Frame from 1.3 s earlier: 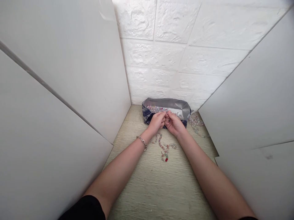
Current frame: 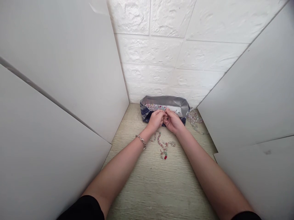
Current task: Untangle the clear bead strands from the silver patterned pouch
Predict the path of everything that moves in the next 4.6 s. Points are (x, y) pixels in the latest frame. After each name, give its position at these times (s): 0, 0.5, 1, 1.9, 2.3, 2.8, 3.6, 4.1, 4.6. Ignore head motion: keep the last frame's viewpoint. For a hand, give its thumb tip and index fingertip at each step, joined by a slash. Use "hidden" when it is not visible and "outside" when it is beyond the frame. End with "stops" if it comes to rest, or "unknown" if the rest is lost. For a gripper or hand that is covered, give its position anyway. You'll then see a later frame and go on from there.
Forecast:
left hand: (166, 113)/(165, 115) (166, 112)/(165, 116) (165, 110)/(164, 114) (166, 113)/(165, 114) (166, 113)/(165, 114) (164, 111)/(164, 110) (164, 110)/(164, 113) (163, 110)/(163, 107) (161, 110)/(162, 108)
right hand: (166, 108)/(166, 113) (167, 108)/(166, 113) (165, 109)/(166, 112) (165, 109)/(166, 112) (166, 109)/(166, 112) (168, 114)/(168, 110) (165, 112)/(166, 110) (162, 111)/(162, 112) (159, 113)/(161, 114)

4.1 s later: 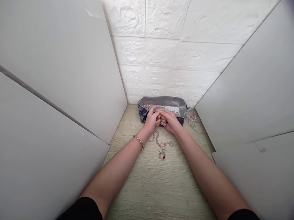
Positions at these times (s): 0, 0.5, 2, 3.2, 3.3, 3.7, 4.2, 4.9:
left hand: (161, 111)/(161, 107) (159, 111)/(160, 108) (161, 111)/(161, 109) (161, 109)/(161, 113) (160, 109)/(160, 113) (157, 107)/(158, 112) (161, 108)/(160, 113) (163, 112)/(161, 116)

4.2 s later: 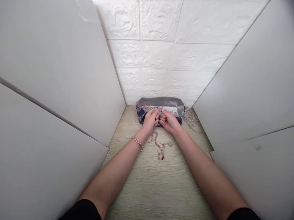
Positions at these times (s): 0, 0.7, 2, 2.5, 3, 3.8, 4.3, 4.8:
left hand: (159, 109)/(158, 114) (161, 113)/(159, 116) (163, 112)/(163, 115) (160, 111)/(161, 110) (159, 112)/(163, 110) (161, 112)/(157, 111) (159, 111)/(157, 112) (160, 112)/(160, 114)

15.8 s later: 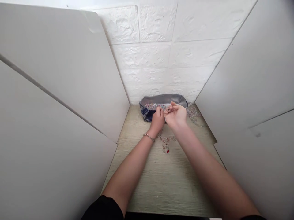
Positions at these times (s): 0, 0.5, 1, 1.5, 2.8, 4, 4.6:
right hand: (171, 108)/(172, 104) (167, 108)/(167, 105) (168, 104)/(170, 108) (170, 102)/(166, 107) (163, 107)/(161, 106) stops

